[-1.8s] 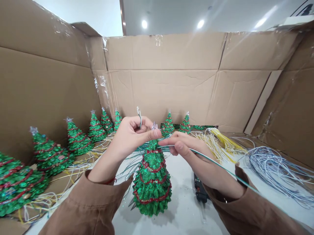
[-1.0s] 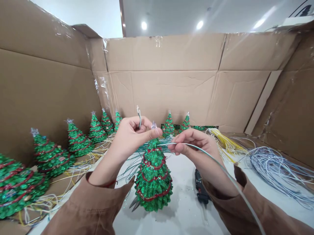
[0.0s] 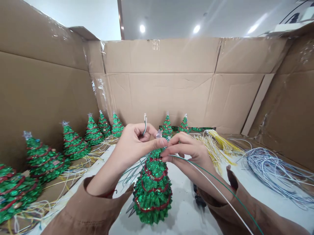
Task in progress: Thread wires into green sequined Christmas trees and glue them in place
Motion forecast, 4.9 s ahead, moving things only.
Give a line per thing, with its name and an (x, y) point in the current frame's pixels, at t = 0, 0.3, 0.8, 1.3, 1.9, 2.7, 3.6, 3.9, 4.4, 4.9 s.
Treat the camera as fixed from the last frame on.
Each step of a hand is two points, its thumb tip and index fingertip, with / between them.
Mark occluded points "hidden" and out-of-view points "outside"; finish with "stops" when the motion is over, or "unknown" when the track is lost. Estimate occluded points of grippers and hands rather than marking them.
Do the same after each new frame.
green sequined Christmas tree with red garland: (153, 187) (149, 181) (152, 190) (151, 187) (150, 183) (155, 185) (154, 188) (155, 189) stops
long green and white wire pair: (216, 183) (204, 183) (215, 171) (238, 131) (210, 138) (177, 144) (188, 137) (169, 141) (166, 147) hidden
green and white wire with LED tip: (146, 125) (137, 120) (143, 123) (140, 122) (137, 120) (141, 122) (145, 124) (143, 123) (141, 123) (145, 125)
left hand: (170, 145)/(156, 142) (159, 129)/(147, 136) (167, 142)/(151, 141) (165, 140)/(146, 138) (162, 137)/(145, 139) (165, 140)/(148, 140) (172, 144)/(153, 141) (168, 143)/(150, 142) (167, 143)/(149, 141) (168, 145)/(154, 144)
right hand: (161, 157)/(160, 160) (163, 163)/(154, 150) (160, 157)/(161, 157) (177, 141)/(175, 141) (180, 140)/(178, 138) (163, 154)/(162, 148) (177, 140)/(176, 144) (169, 149)/(169, 144) (167, 152)/(168, 149) (165, 150)/(164, 157)

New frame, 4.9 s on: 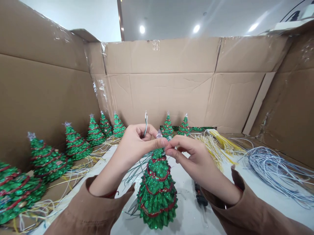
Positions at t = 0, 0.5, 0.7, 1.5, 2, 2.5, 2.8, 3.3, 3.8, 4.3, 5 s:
green sequined Christmas tree with red garland: (158, 189) (158, 191) (156, 188) (151, 184) (154, 184) (157, 187) (157, 189) (156, 190) (157, 190) (158, 192) (156, 193)
black and orange hot glue gun: (200, 193) (201, 190) (201, 189) (202, 187) (197, 190) (197, 192) (196, 192) (197, 193) (197, 192) (199, 190) (197, 165)
green and white wire with LED tip: (146, 124) (148, 124) (146, 123) (136, 119) (140, 121) (144, 123) stops
left hand: (170, 144)/(155, 143) (172, 139)/(159, 141) (171, 140)/(157, 141) (161, 137)/(147, 136) (163, 141)/(151, 138) (167, 146)/(153, 141) (168, 147)/(152, 142) (169, 147)/(153, 143) (168, 147)/(152, 142) (168, 148)/(154, 143) (169, 148)/(155, 143)
right hand: (166, 149)/(166, 155) (172, 156)/(164, 160) (171, 149)/(165, 143) (212, 196)/(206, 188) (211, 191)/(193, 177) (210, 193)/(195, 181) (211, 197)/(195, 184) (213, 200)/(197, 185) (215, 204)/(198, 185) (216, 202)/(198, 184) (208, 176)/(198, 165)

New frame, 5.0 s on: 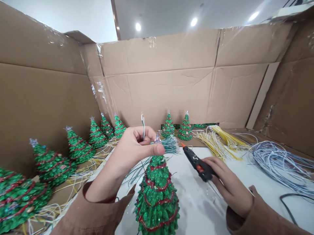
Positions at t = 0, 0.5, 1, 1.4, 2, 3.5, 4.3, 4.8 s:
green sequined Christmas tree with red garland: (157, 198) (157, 205) (143, 209) (148, 207) (148, 208) (149, 209) (147, 209) (144, 212)
black and orange hot glue gun: (199, 165) (203, 178) stops
green and white wire with LED tip: (144, 127) (143, 127) (123, 121) (127, 124) (130, 123) (129, 124) stops
left hand: (169, 151)/(154, 145) (168, 150)/(154, 146) (144, 142)/(144, 141) (149, 148)/(145, 145) (159, 153)/(147, 146) (156, 160)/(147, 149) (153, 157)/(147, 150) (158, 163)/(147, 152)
right hand: (211, 175)/(201, 164) (197, 174)/(190, 161) (153, 177)/(155, 158) (160, 174)/(155, 165) (162, 176)/(153, 171) (160, 179)/(156, 175) (160, 178)/(155, 176) (160, 180)/(153, 180)

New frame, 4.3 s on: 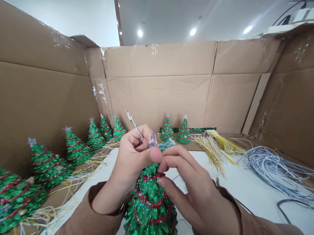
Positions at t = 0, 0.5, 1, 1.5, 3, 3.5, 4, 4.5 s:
green sequined Christmas tree with red garland: (151, 204) (148, 206) (148, 200) (157, 185) stops
green and white wire with LED tip: (135, 126) (135, 126) (136, 125) (147, 132) (159, 148) stops
left hand: (159, 155)/(150, 150) (163, 160)/(150, 152) (160, 149)/(150, 146) (162, 137)/(154, 143) (166, 148)/(163, 157) stops
right hand: (162, 177)/(157, 175) (162, 179)/(155, 178) (158, 177)/(156, 171) (152, 166)/(159, 158) (159, 172)/(161, 168) stops

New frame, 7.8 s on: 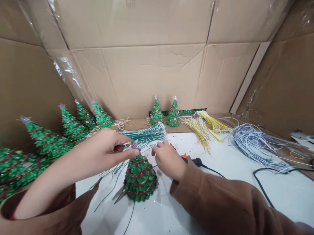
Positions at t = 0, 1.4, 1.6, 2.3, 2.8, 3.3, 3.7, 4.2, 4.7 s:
green sequined Christmas tree with red garland: (139, 175) (138, 188) stops
long white stick tool: hidden (169, 159) (171, 170) (164, 184) (169, 200) (171, 206) (171, 209) (169, 223) (172, 226)
left hand: (136, 152)/(120, 159) (132, 164)/(112, 170) (132, 165)/(111, 171) (132, 170)/(114, 176) (133, 168)/(115, 174) (131, 169)/(115, 173) stops
right hand: (156, 156)/(150, 159) (145, 171)/(141, 171) (143, 178)/(136, 176) (136, 190)/(131, 190) (142, 185)/(132, 197) (143, 188)/(134, 198) (143, 190)/(134, 198) (139, 194)/(132, 199) (141, 195)/(132, 198)

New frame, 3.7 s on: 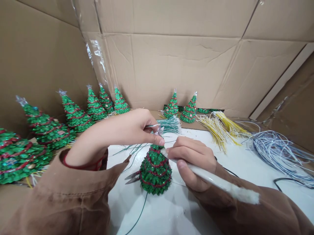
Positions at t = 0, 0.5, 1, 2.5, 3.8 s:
long white stick tool: (210, 177) (207, 188) (209, 192) (202, 196) (218, 175)
right hand: (179, 159)/(169, 165) (176, 161)/(166, 166) (176, 163)/(164, 166) (174, 165)/(166, 169) (183, 153)/(174, 159)

